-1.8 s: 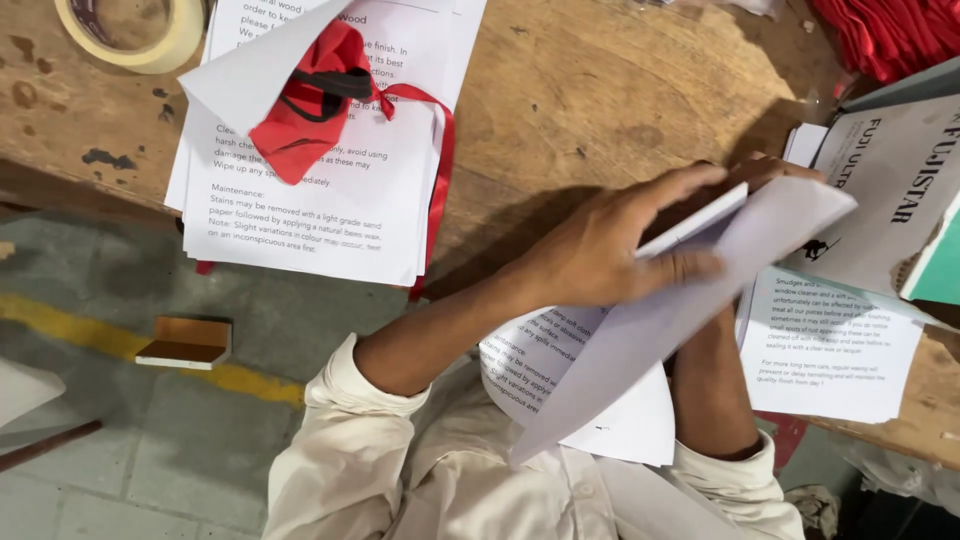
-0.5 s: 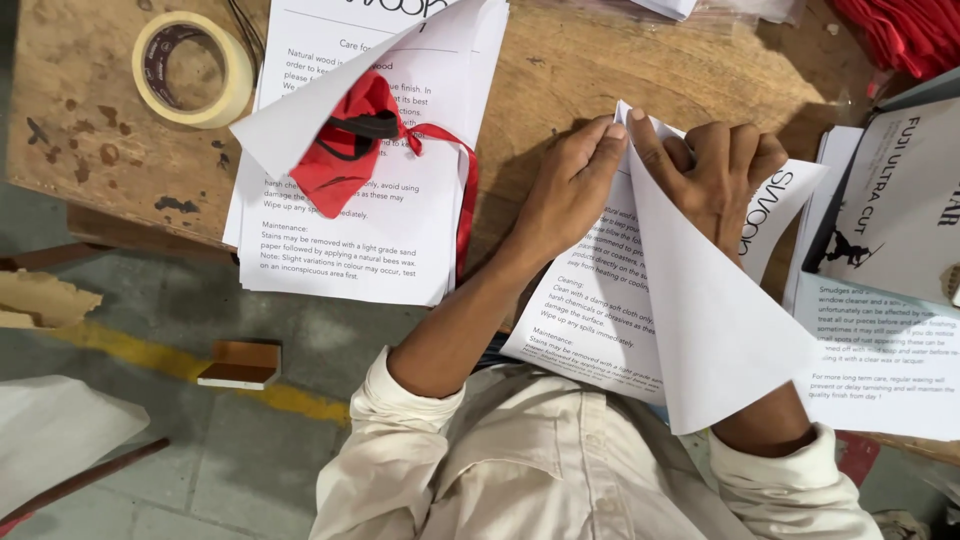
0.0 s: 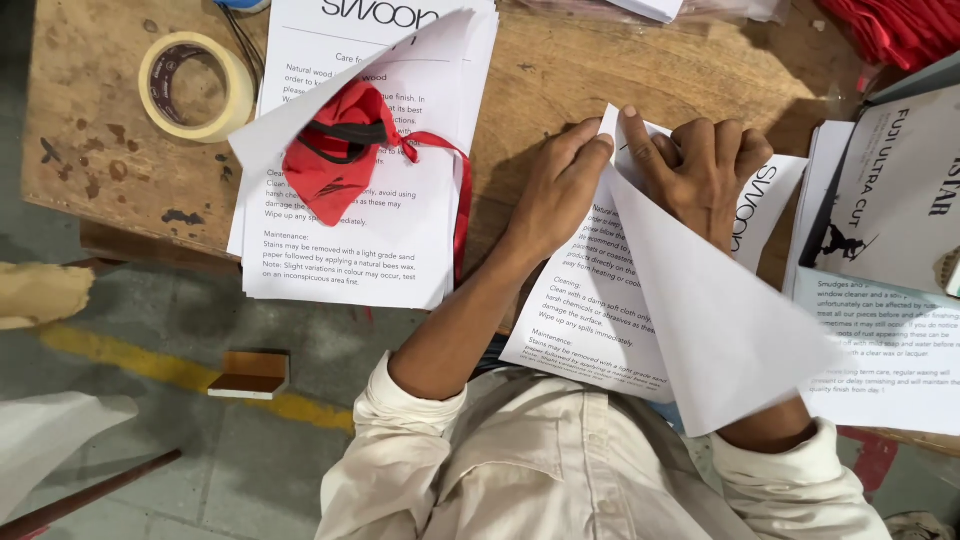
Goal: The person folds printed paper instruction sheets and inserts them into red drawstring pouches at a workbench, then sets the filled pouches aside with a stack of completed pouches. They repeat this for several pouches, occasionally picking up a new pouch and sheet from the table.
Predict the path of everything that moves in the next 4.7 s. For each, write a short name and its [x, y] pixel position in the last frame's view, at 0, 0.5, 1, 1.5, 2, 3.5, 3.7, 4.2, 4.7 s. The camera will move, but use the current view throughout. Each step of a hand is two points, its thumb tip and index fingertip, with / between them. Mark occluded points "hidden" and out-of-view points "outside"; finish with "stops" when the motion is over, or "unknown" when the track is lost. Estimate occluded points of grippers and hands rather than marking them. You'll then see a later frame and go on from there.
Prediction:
printed white instruction sheets: [660, 278] [658, 280] [668, 284] [670, 284] [667, 274] [695, 272] [688, 266] [674, 242] [669, 226]
left hand: [610, 136]/[619, 156] [606, 132]/[620, 148] [614, 136]/[630, 148] [626, 131]/[639, 156] [614, 122]/[631, 126] [620, 141]/[615, 120] [625, 146]/[618, 124] [593, 110]/[586, 92] [593, 98]/[580, 73]
right hand: [661, 146]/[629, 121] [638, 147]/[649, 114] [635, 144]/[654, 133] [626, 151]/[653, 121] [598, 222]/[622, 170] [840, 119]/[856, 113] [843, 100]/[827, 114] [796, 158]/[825, 123] [729, 208]/[764, 168]

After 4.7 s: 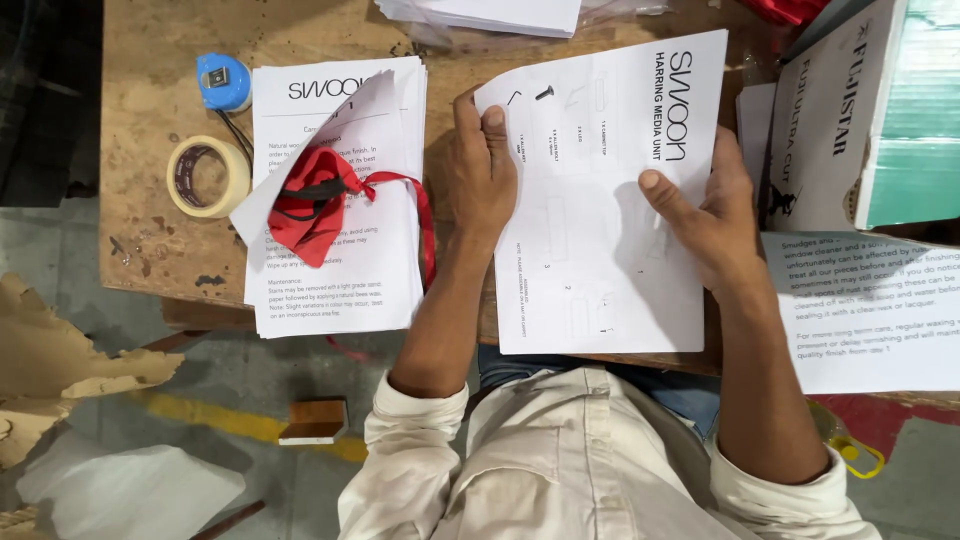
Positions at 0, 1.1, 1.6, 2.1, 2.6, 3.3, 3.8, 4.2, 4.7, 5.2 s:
printed white instruction sheets: [600, 202] [603, 200] [615, 186] [612, 179] [562, 247] [547, 243] [562, 255] [569, 250] [549, 264] [536, 258]
left hand: [497, 109]/[486, 91] [567, 230]/[566, 174] [538, 213]/[565, 189] [523, 219]/[587, 173] [519, 190]/[501, 157] [476, 173]/[479, 171] [515, 194]/[510, 194] unknown
right hand: [646, 173]/[678, 130] [641, 185]/[651, 157] [661, 191]/[675, 165] [655, 177]/[669, 155] [632, 266]/[616, 252] [615, 310]/[575, 295] [621, 296]/[579, 291] [618, 293]/[577, 292] [616, 290]/[573, 291] [582, 277]/[582, 240]

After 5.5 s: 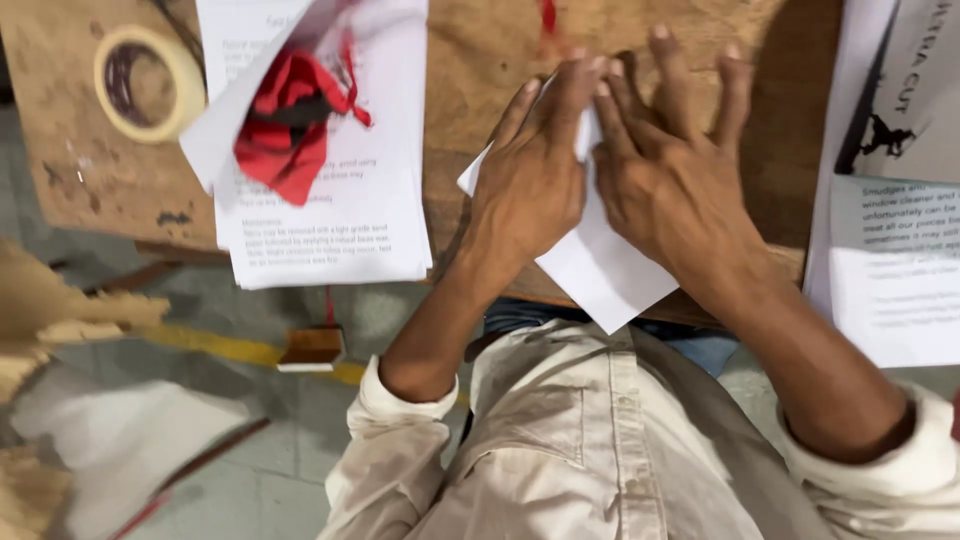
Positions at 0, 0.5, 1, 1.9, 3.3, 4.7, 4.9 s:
printed white instruction sheets: [588, 202] [608, 202] [634, 211] [715, 192] [599, 234] [630, 243] [623, 238]
left hand: [581, 157]/[586, 63] [559, 148]/[571, 54] [571, 148]/[601, 57] [613, 157]/[613, 152] [588, 155]/[602, 136] [601, 168]/[596, 156] [600, 163]/[588, 155]
right hand: [607, 148]/[614, 89] [712, 265]/[736, 202] [728, 238]/[771, 206] [750, 217]/[745, 199] [685, 249]/[650, 224] [693, 260]/[732, 206] [678, 242]/[706, 194]

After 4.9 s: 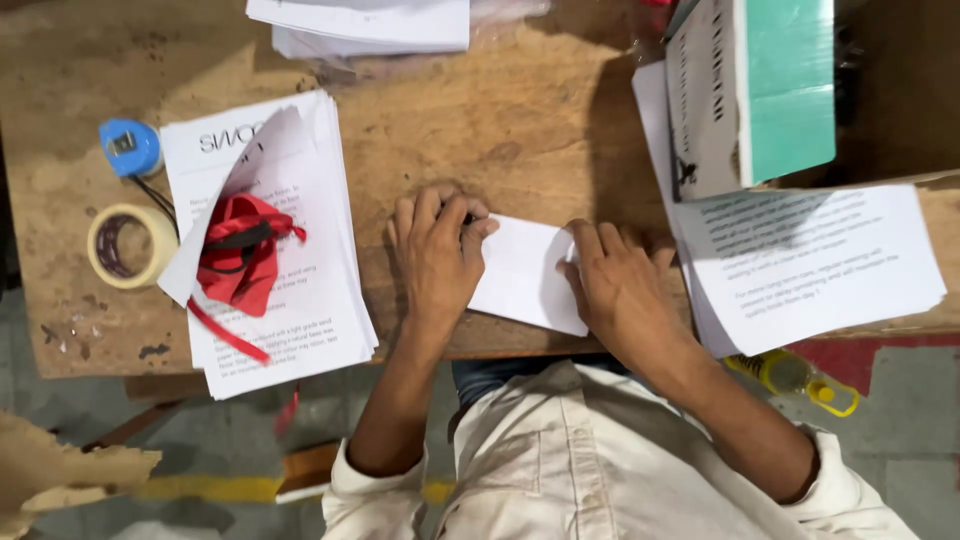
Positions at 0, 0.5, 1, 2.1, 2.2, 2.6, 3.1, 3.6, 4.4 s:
printed white instruction sheets: [525, 273] [527, 276] [521, 273] [481, 329] [452, 333] [530, 298] [566, 287] [442, 309] [561, 198]
red HARDWARE drawstring pouch: hidden hidden hidden [427, 125] [400, 103] [625, 235] [632, 215] [524, 184] [569, 275]
left hand: [493, 220]/[480, 216] [488, 226]/[486, 221] [485, 222]/[477, 220] [422, 266]/[444, 248] [399, 285]/[425, 263] [449, 323]/[476, 294] [485, 300]/[509, 277] [458, 331]/[468, 304] [467, 222]/[490, 223]
right hand: [567, 266]/[575, 225] [567, 267]/[576, 237] outside [394, 103]/[361, 67] [387, 111]/[367, 63] [567, 273]/[579, 252] [608, 261]/[605, 243] [537, 242]/[529, 208] [564, 314]/[553, 277]

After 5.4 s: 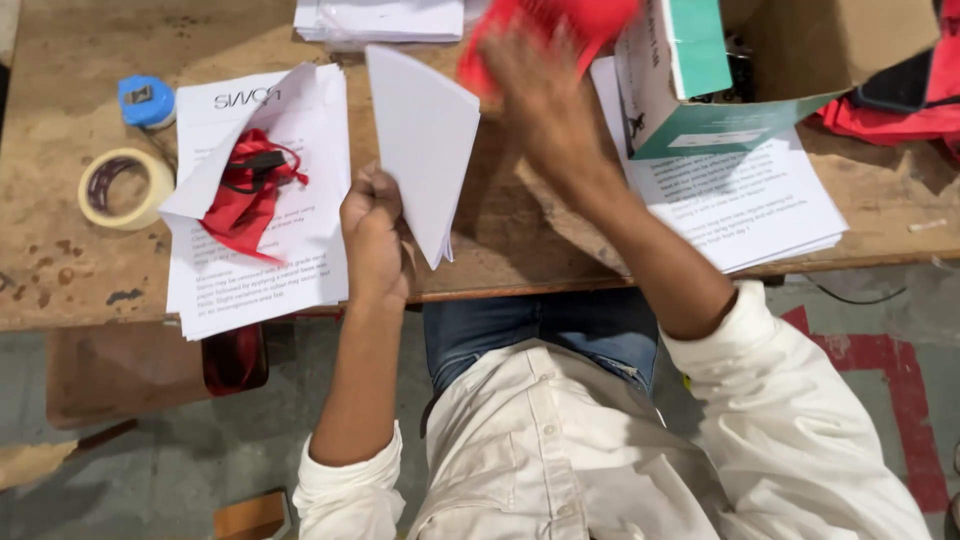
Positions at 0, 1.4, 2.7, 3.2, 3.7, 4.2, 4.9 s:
printed white instruction sheets: [423, 147] [537, 262] [658, 305] [621, 306] [631, 304] [608, 286] [553, 203]
red HARDWARE drawstring pouch: [543, 33] [503, 169] [504, 202] [495, 203] [510, 212] [506, 182] [457, 166]
left hand: [386, 169]/[400, 169] [496, 191]/[482, 171] [514, 247]/[499, 244] [533, 261]/[524, 245] [536, 282]/[534, 257] [505, 216]/[504, 213] [497, 182]/[492, 179]
right hand: [523, 93]/[491, 50] [556, 191]/[529, 190] [625, 258]/[687, 240] [625, 289]/[618, 268] [623, 287]/[623, 262] [605, 270]/[601, 242] [600, 219]/[595, 199]

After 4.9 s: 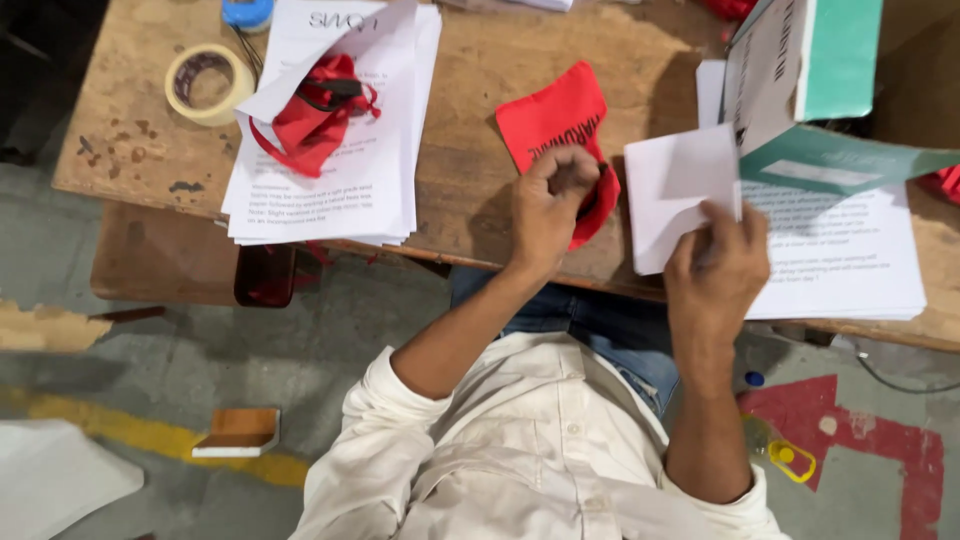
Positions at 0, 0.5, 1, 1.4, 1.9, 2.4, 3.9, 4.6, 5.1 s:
printed white instruction sheets: [681, 195] [661, 159] [661, 159] [661, 159] [661, 159] [661, 159] [632, 258] [646, 223] [646, 225]
red HARDWARE drawstring pouch: [558, 143] [562, 139] [588, 112] [631, 164] [583, 132] [577, 140] [583, 159] [581, 141] [579, 144]
left hand: [594, 169]/[590, 165] [622, 181]/[615, 171] [584, 188]/[581, 168] [593, 206]/[589, 171] [574, 165]/[588, 121] [601, 217]/[596, 163] [579, 187]/[568, 175] [575, 198]/[564, 192] [572, 196]/[559, 196]
right hand: [694, 236]/[695, 212] [643, 188]/[644, 184] [656, 159]/[653, 162] [644, 167]/[651, 155] [629, 188]/[644, 184] [655, 180]/[666, 175] [682, 261]/[679, 235] [692, 238]/[686, 222] [592, 261]/[605, 217]

